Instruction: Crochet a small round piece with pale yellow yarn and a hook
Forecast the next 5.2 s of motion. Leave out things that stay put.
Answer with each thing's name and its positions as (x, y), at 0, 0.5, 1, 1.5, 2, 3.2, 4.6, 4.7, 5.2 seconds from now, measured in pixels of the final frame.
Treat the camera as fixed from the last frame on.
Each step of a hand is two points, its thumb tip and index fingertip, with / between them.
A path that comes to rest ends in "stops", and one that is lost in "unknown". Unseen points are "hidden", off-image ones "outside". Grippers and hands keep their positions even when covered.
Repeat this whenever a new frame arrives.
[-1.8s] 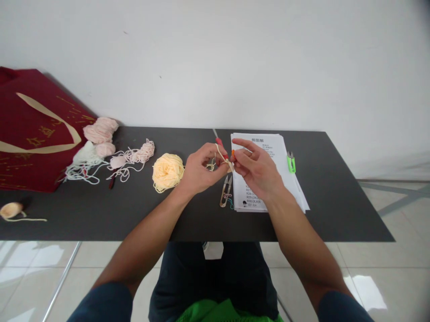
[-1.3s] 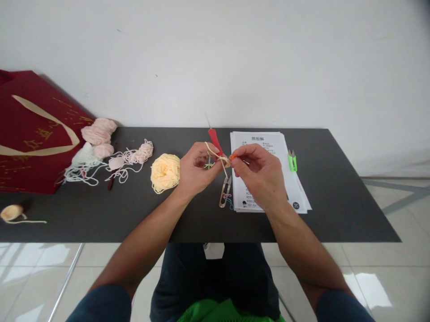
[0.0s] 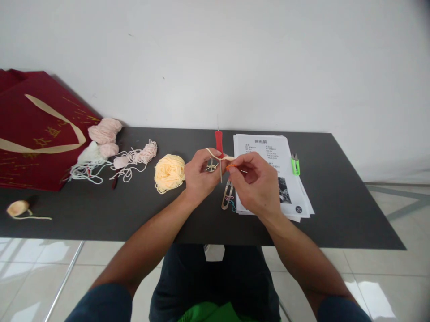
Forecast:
red-handled crochet hook: (219, 142) (219, 141) (220, 142) (220, 142) (219, 143) (216, 143) (227, 147) stops
left hand: (226, 163)/(219, 155) (228, 165)/(220, 155) (227, 164)/(221, 155) (224, 164)/(222, 156) (224, 163)/(222, 157) (230, 161)/(219, 155) (230, 160)/(232, 159) stops
right hand: (228, 168)/(233, 167) (230, 165)/(227, 159) (228, 164)/(228, 163) (228, 164)/(227, 163) (228, 162)/(228, 162) (230, 159)/(231, 159) (234, 156)/(234, 157) stops

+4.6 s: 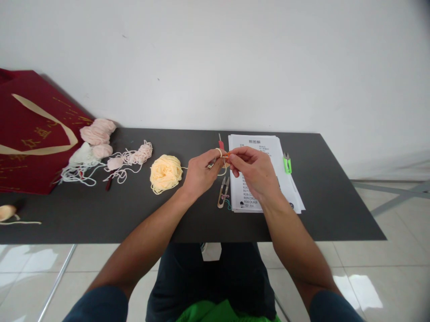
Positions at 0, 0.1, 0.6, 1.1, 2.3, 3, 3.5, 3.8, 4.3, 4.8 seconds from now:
red-handled crochet hook: (222, 147) (221, 147) (220, 148) (225, 147) (238, 154) (237, 157) (238, 154) stops
small pale yellow crochet piece: (224, 163) (224, 163) (224, 163) (225, 164) (219, 163) (217, 164) (217, 160) stops
left hand: (225, 159)/(226, 158) (224, 159)/(226, 158) (222, 159)/(227, 160) (225, 159)/(225, 156) (223, 157)/(218, 145) (220, 157)/(218, 142) (220, 156)/(212, 138) (220, 156)/(212, 134) (219, 153)/(213, 139) (221, 157)/(214, 139)
right hand: (228, 155)/(228, 156) (228, 154)/(229, 156) (227, 154)/(227, 155) (235, 145)/(230, 154) (229, 154)/(237, 149) (225, 155)/(233, 154) (227, 153)/(233, 151) (227, 154)/(231, 152) (222, 155)/(228, 152) (227, 152)/(231, 151)

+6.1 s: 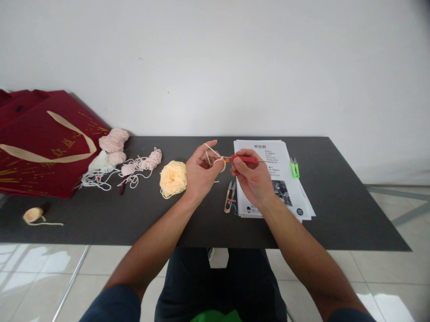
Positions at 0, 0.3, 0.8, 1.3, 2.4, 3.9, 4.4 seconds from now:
red-handled crochet hook: (245, 158) (247, 156) (259, 157) (259, 162) (246, 159) (249, 156) (245, 158)
orange stitch marker: (227, 161) (227, 162) (227, 162) (226, 158) (223, 151) (227, 160) (226, 160)
left hand: (224, 161)/(217, 142) (225, 162)/(217, 143) (227, 162)/(218, 144) (224, 161)/(215, 144) (223, 157)/(214, 141) (226, 162)/(222, 155) (225, 159)/(215, 138)
right hand: (235, 157)/(239, 155) (242, 154)/(243, 155) (247, 156)/(252, 156) (243, 160)/(248, 160) (234, 161)/(240, 156) (242, 155)/(245, 154) (237, 157)/(240, 154)

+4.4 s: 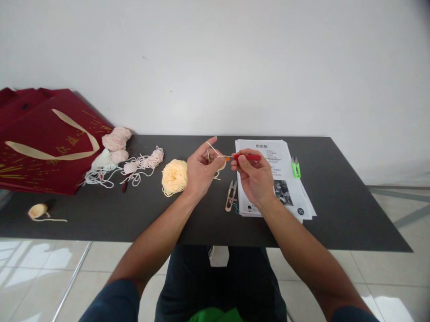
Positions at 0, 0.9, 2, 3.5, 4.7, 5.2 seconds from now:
red-handled crochet hook: (247, 157) (243, 165) (254, 158) (243, 157) (253, 159) (258, 157)
right hand: (239, 156)/(242, 153) (232, 163)/(234, 158) (242, 159)/(247, 157) (237, 156)/(238, 154) (242, 157)/(247, 158) (248, 155)/(254, 156)

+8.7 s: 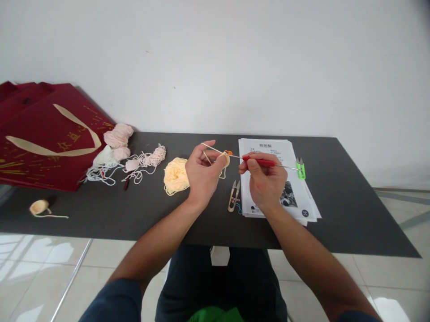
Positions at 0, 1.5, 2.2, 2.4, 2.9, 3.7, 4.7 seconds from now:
red-handled crochet hook: (259, 161) (260, 154) (269, 157) (269, 159) (261, 167) (254, 161) (266, 159)
small pale yellow crochet piece: (226, 160) (231, 164) (231, 166) (230, 166) (227, 163) (229, 160) (228, 170)
orange stitch marker: (229, 153) (237, 159) (236, 162) (235, 162) (230, 157) (230, 151) (235, 167)
left hand: (227, 154)/(215, 142) (235, 162)/(225, 143) (233, 162)/(220, 139) (232, 161)/(220, 139) (228, 158)/(215, 140) (230, 154)/(219, 138) (230, 165)/(227, 141)
right hand: (248, 158)/(251, 157) (255, 152)/(256, 151) (259, 158)/(263, 157) (256, 159)/(261, 158) (249, 165)/(251, 162) (243, 161)/(245, 156) (253, 158)/(259, 157)

